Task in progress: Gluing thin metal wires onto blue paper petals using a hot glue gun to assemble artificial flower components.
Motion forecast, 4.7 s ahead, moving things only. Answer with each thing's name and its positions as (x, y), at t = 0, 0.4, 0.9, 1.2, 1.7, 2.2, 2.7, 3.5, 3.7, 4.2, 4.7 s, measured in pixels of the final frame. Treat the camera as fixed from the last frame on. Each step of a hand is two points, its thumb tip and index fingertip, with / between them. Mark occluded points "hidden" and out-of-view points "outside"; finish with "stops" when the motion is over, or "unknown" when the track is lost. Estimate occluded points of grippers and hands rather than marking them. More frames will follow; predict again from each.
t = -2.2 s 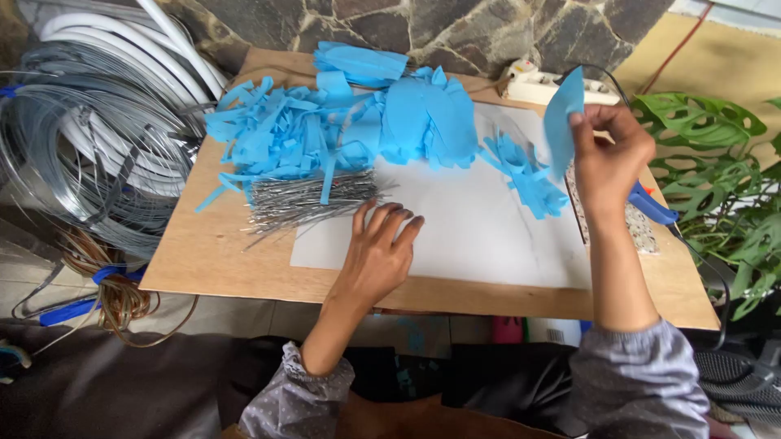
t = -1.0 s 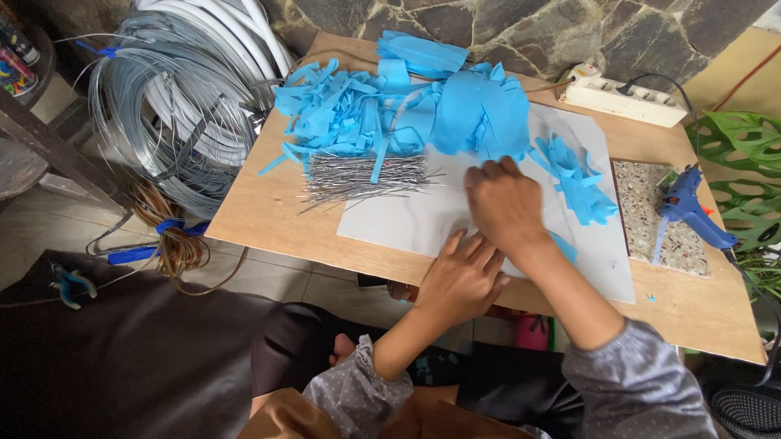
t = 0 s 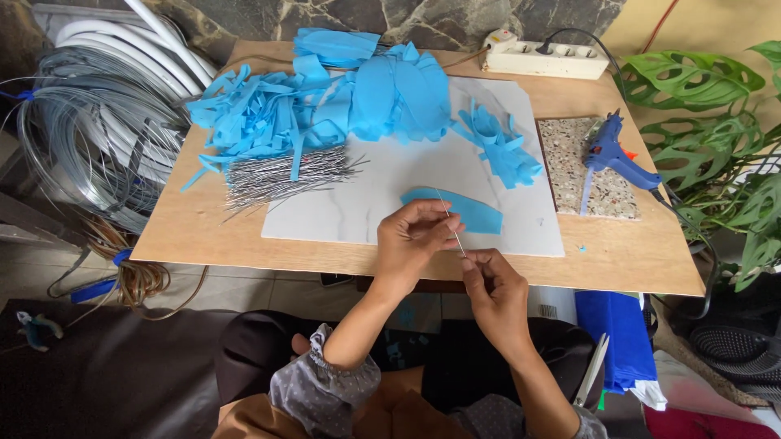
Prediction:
thin metal wire: (451, 224) (451, 225) (442, 233) (440, 234) (448, 230) (437, 229) (425, 220) stops
left hand: (457, 221)/(450, 207) (457, 228)/(453, 210) (440, 216)/(439, 204) (435, 212)/(434, 202) (452, 234)/(443, 195) (435, 218)/(414, 177) (421, 208)/(397, 170) (421, 207)/(399, 166) (416, 203)/(394, 162) (424, 212)/(413, 168) (425, 211)/(427, 195)
right hand: (470, 262)/(460, 263) (465, 266)/(459, 269) (458, 272)/(454, 277) (455, 274)/(451, 281) (460, 270)/(455, 274) (484, 264)/(472, 238) (452, 280)/(458, 277) (452, 286)/(456, 275) (483, 273)/(467, 265) (441, 297)/(440, 284) (446, 281)/(446, 273)

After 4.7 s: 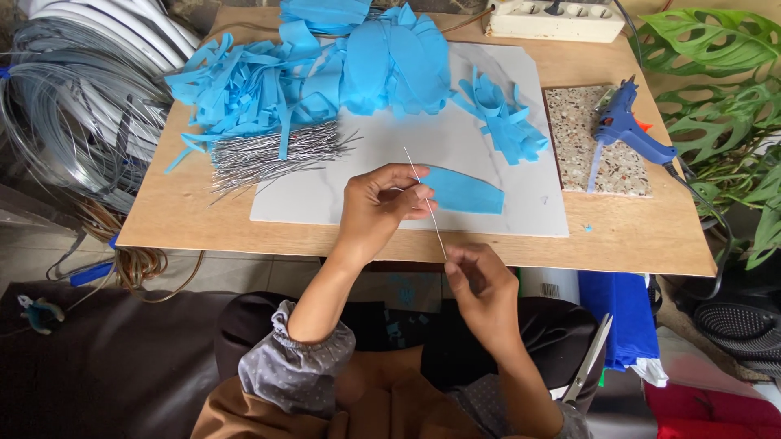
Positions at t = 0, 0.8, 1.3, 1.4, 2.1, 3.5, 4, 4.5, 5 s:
blue paper petal: (455, 189) (455, 189) (455, 189) (455, 189) (450, 187) (432, 170) (437, 177) stops
thin metal wire: (427, 204) (437, 216) (439, 223) (439, 224) (500, 187) (435, 181) (444, 186) stops
left hand: (425, 189)/(427, 171) (435, 194)/(427, 182) (431, 194)/(425, 184) (430, 194)/(425, 184) (440, 219)/(437, 194) (414, 194)/(416, 170) (413, 198)/(424, 172) (418, 198)/(429, 175) (420, 201)/(426, 173)
right hand: (447, 263)/(448, 254) (455, 249)/(449, 256) (450, 248)/(445, 252) (449, 249)/(444, 250) (521, 210)/(516, 197) (465, 202)/(449, 197) (496, 219)/(487, 213) (499, 222)/(481, 216) (505, 190)/(493, 180)

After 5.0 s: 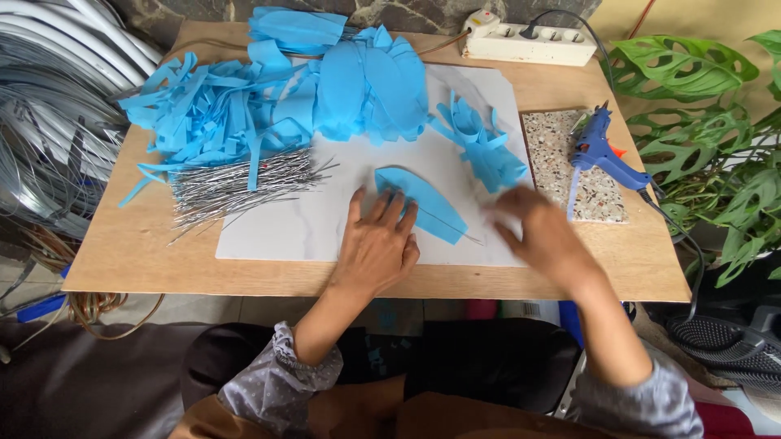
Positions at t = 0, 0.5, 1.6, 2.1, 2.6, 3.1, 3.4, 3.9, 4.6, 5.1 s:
blue hot glue gun: (598, 151) (599, 151) (430, 154) (427, 159) (430, 157) (432, 167) (433, 168) (442, 170) (439, 175) (447, 181)
right hand: (496, 224)/(483, 212) (620, 200)/(630, 144) (412, 170)/(450, 182) (413, 174)/(450, 187) (416, 176)/(456, 186) (422, 184)/(462, 190) (420, 187)/(461, 193) (434, 189)/(476, 193) (427, 195)/(470, 199) (435, 202)/(485, 205)

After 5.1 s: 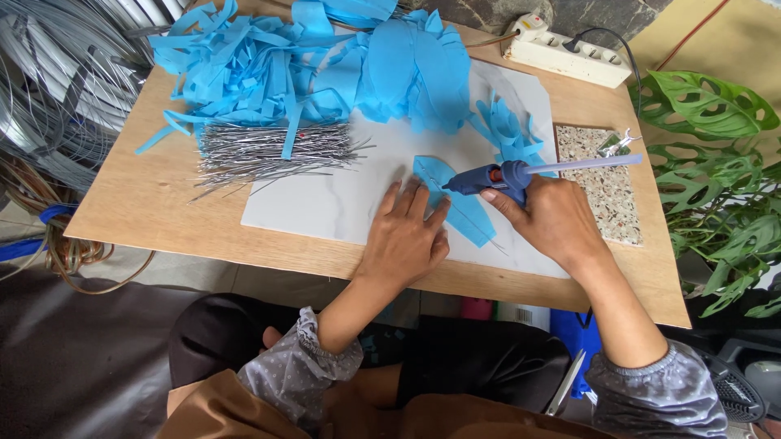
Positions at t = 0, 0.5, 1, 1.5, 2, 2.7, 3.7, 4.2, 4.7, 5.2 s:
blue hot glue gun: (499, 178) (496, 182) (498, 204) (643, 171) (616, 171) (622, 175) stops
narrow blue paper strip: hidden hidden hidden hidden hidden (544, 142) (486, 243) (477, 212) (466, 223) (449, 206)
left hand: (441, 229)/(446, 198) (441, 229)/(446, 198) (439, 228)/(447, 197) (437, 226)/(445, 193) (438, 227)/(445, 199) (442, 232)/(441, 194) (492, 229)/(486, 219) (469, 206)/(467, 204) (447, 198)/(445, 198) (442, 194)/(441, 191)
right hand: (481, 198)/(527, 209) (478, 201)/(525, 216) (500, 224)/(506, 198) (643, 187)/(672, 170) (626, 183)/(645, 160) (535, 154)/(528, 151) (526, 232)/(522, 197) (482, 236)/(494, 215) (457, 243)/(487, 211) (465, 208)/(448, 200)

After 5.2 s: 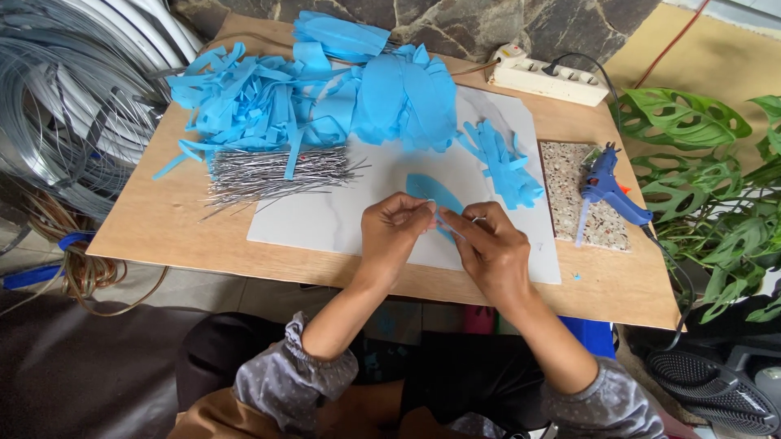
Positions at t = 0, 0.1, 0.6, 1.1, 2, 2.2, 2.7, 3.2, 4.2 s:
blue paper petal: (438, 199) (438, 199) (438, 199) (438, 199) (438, 199) (438, 199) (438, 199) (438, 199) (437, 218)
thin metal wire: (463, 235) (463, 235) (463, 235) (463, 235) (463, 235) (463, 235) (463, 235) (463, 235) (438, 233)
narrow blue paper strip: (439, 219) (437, 213) (427, 199) (429, 205) (432, 208) (434, 208) (437, 211) (434, 211) (431, 214)
left hand: (434, 209)/(433, 207) (429, 202)/(430, 201) (391, 188)/(403, 169) (388, 201)/(406, 201) (390, 203)/(405, 200) (389, 203)/(405, 198) (388, 200)/(409, 192) (392, 201)/(416, 197) (402, 208)/(421, 197)
right hand: (454, 220)/(438, 213) (448, 214)/(437, 210) (428, 179)/(420, 181) (428, 185)/(418, 189) (436, 193)/(418, 191) (436, 194)/(417, 186) (456, 203)/(440, 208) (461, 209)/(434, 210) (455, 214)/(432, 212)

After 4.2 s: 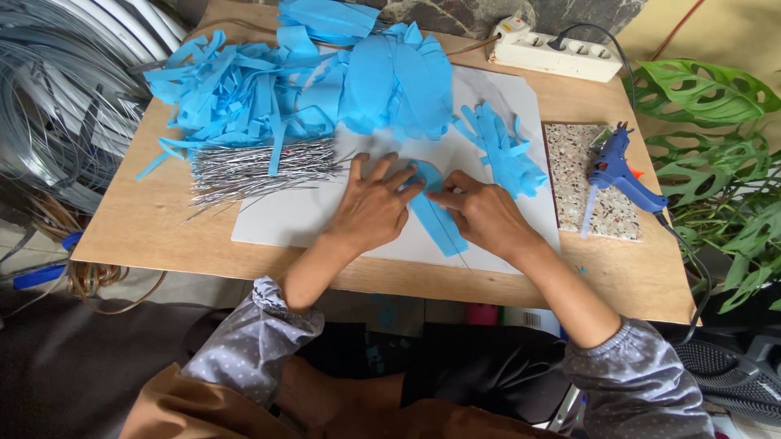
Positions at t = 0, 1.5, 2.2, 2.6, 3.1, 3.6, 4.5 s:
blue hot glue gun: (617, 171) (618, 166) (556, 179) (492, 189) (486, 189) (484, 190) (487, 198)
narrow blue paper strip: (431, 205) (433, 181) (427, 170) (433, 167) (434, 169) (434, 170) (438, 175)
left hand: (400, 200)/(419, 187) (434, 182)/(429, 182) (430, 175)/(415, 189) (436, 177)/(424, 192) (436, 179)/(428, 191) stops
right hand: (455, 204)/(431, 203) (618, 199)/(634, 162) (553, 203)/(548, 205) (488, 205)/(510, 224) (481, 204)/(516, 223) (479, 205)/(514, 224) (488, 213)/(525, 234)

